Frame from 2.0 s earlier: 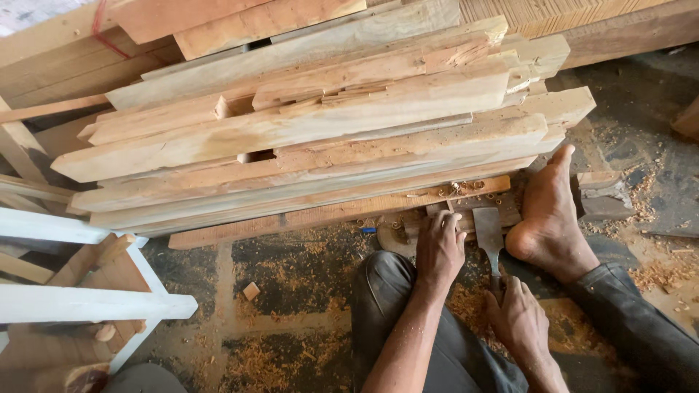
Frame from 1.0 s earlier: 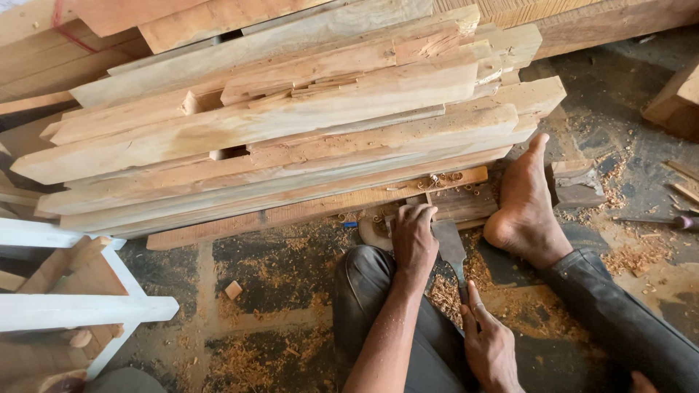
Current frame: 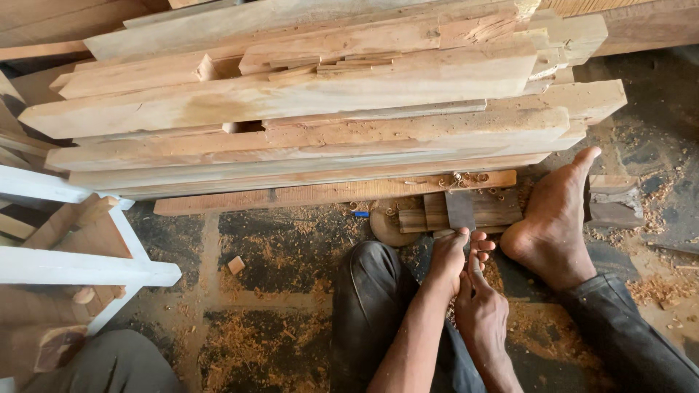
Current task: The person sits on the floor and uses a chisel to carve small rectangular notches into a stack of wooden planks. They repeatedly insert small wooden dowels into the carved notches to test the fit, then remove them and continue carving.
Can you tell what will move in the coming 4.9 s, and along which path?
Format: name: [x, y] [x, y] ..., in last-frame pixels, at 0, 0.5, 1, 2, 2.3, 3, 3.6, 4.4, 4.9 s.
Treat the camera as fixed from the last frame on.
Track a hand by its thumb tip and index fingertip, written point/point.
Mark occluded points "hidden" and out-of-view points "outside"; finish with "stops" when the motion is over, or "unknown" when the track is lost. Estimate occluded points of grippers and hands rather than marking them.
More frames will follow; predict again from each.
wide chisel with wooden handle: [467, 242] [490, 254] [473, 270] [474, 269] [474, 260] [504, 256] [479, 275] [472, 266] [462, 239]
left hand: [462, 233]/[481, 241] [484, 245]/[499, 245] [459, 253]/[487, 265] [464, 260]/[490, 272] [463, 253]/[485, 267] [453, 224]/[454, 210] [444, 225]/[451, 205] [459, 252]/[459, 257] [462, 230]/[480, 241]
right hand: [465, 282]/[475, 258] [487, 289]/[493, 266] [474, 307]/[480, 282] [478, 316]/[485, 288] [473, 305]/[480, 281] [507, 291]/[508, 266] [479, 315]/[493, 292] [474, 312]/[482, 289] [462, 273]/[468, 256]

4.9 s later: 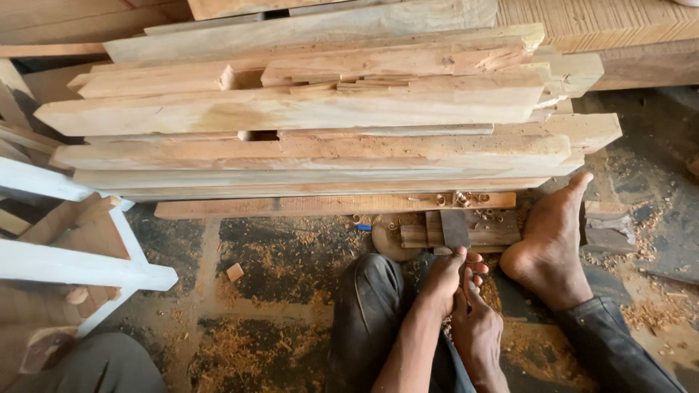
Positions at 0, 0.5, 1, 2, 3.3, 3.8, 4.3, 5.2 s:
wide chisel with wooden handle: [460, 258] [507, 279] [481, 277] [476, 277] [479, 288] stops
small wooden dowel: hidden hidden hidden hidden hidden outside outside [443, 260]
left hand: [460, 248]/[478, 260] [451, 249]/[450, 248] [450, 231]/[441, 233] [363, 132]/[363, 116] unknown
right hand: [460, 291]/[466, 274] [498, 311]/[512, 290] [478, 312]/[493, 288] [471, 318]/[490, 289] outside outside outside [574, 338]/[602, 313]

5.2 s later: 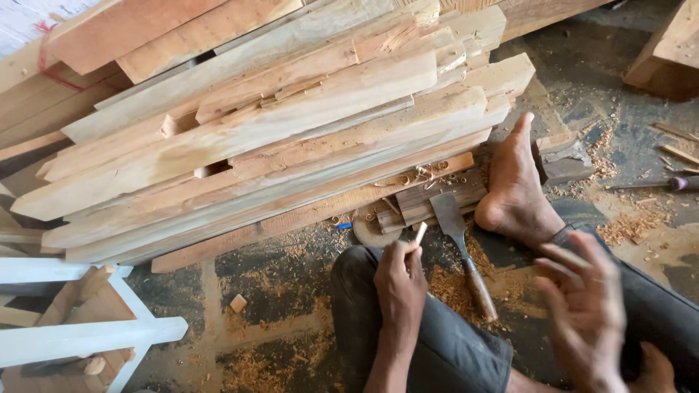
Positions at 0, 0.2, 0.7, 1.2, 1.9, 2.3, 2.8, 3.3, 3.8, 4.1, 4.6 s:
wide chisel with wooden handle: [463, 251] [463, 251] [463, 251] [463, 248] [468, 250] [467, 256] [468, 258] [461, 254] [459, 250] [456, 245] [447, 227]
small wooden dowel: [419, 235] [415, 202] [419, 197] [420, 195] [414, 195] [417, 199] [423, 198] stops
left hand: [419, 247]/[413, 251] [414, 213]/[416, 212] [419, 215]/[419, 209] [424, 214]/[422, 209] [421, 211]/[421, 208] [417, 213]/[418, 203] [417, 217]/[420, 199] [418, 214]/[420, 197] [452, 244]/[472, 249] [451, 240]/[469, 247] [442, 219]/[459, 224]
right hand: [533, 267]/[550, 236] [511, 192]/[520, 161] [527, 261]/[544, 234] [473, 298]/[486, 275] [475, 286]/[486, 272] [473, 287]/[481, 260] [475, 291]/[481, 262] [470, 288]/[472, 259] [472, 287]/[473, 263] [465, 283]/[465, 255] [451, 262]/[454, 238]

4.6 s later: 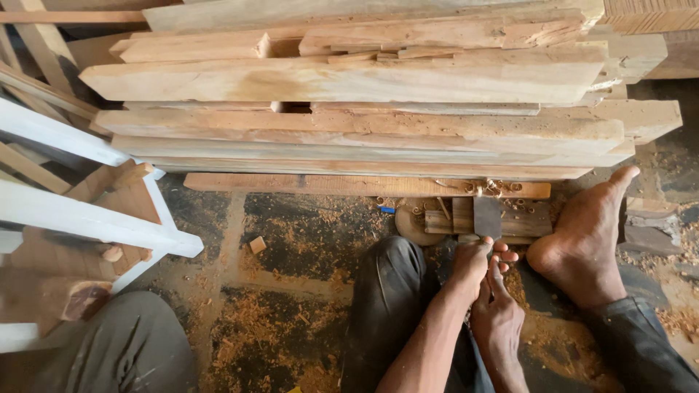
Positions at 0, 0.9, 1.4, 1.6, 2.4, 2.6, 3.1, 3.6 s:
wide chisel with wooden handle: [490, 249] [528, 281] [506, 281] [495, 284] [489, 267] [486, 251] [531, 271] [511, 277]
small wooden dowel: [479, 207] [482, 204] [487, 210] [487, 208] [486, 194] [486, 194] [486, 207] [497, 217]
left hand: [486, 239]/[502, 250] [469, 223]/[475, 212] [471, 226]/[475, 212] [464, 226]/[474, 212] [485, 255]/[504, 279] [483, 236]/[499, 259] [482, 227]/[481, 221] [472, 223]/[470, 221]
right hand: [486, 285]/[496, 263] [517, 317]/[525, 295] [495, 315]/[515, 295] [489, 317]/[507, 296] [485, 312]/[496, 287] [481, 297]/[494, 274] [533, 307]/[530, 281] [503, 310]/[518, 291]

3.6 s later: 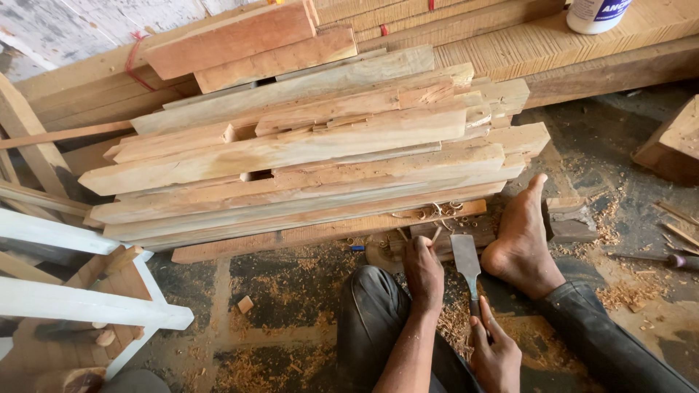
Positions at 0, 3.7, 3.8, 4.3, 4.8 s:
small wooden dowel: [436, 235] hidden hidden hidden [318, 122]
small wooden dowel: hidden outside outside outside [497, 295]
left hand: [431, 246]/[429, 245] [485, 287]/[468, 283] [475, 288]/[459, 284] [468, 292]/[461, 289] [460, 238]/[483, 220]
right hand: [473, 320]/[484, 299] outside outside [490, 244]/[535, 184] [478, 205]/[489, 155]

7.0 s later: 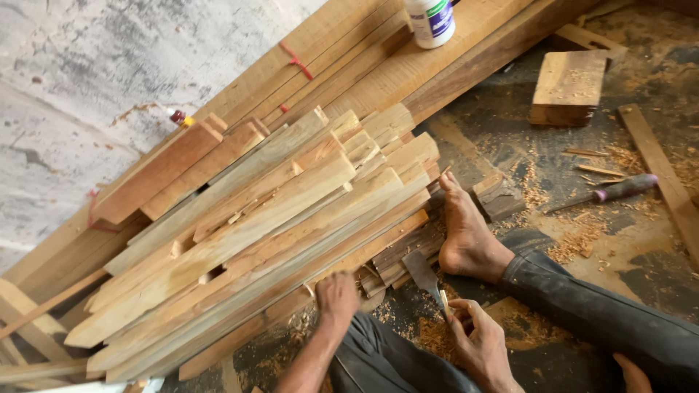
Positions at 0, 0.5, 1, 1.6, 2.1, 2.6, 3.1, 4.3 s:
wide chisel with wooden handle: [439, 299] [439, 299] [439, 299] [443, 298] [437, 304] [440, 301] [434, 295] [454, 273]
small wooden dowel: [444, 299] [398, 258] [403, 260] [400, 255] [402, 257] [399, 254] stops
left hand: [347, 284]/[347, 271] [383, 283]/[369, 261] [398, 271]/[396, 257] [393, 271]/[396, 255] [396, 266]/[398, 256] [404, 280]/[407, 278] [433, 287]/[448, 288] [398, 260]/[401, 256]
right hand: [449, 317]/[452, 305] [404, 268]/[409, 266] [443, 298]/[454, 280] [457, 333]/[460, 303] [453, 333]/[448, 304] [453, 329]/[449, 302] [448, 324]/[443, 298] [468, 297]/[465, 271]

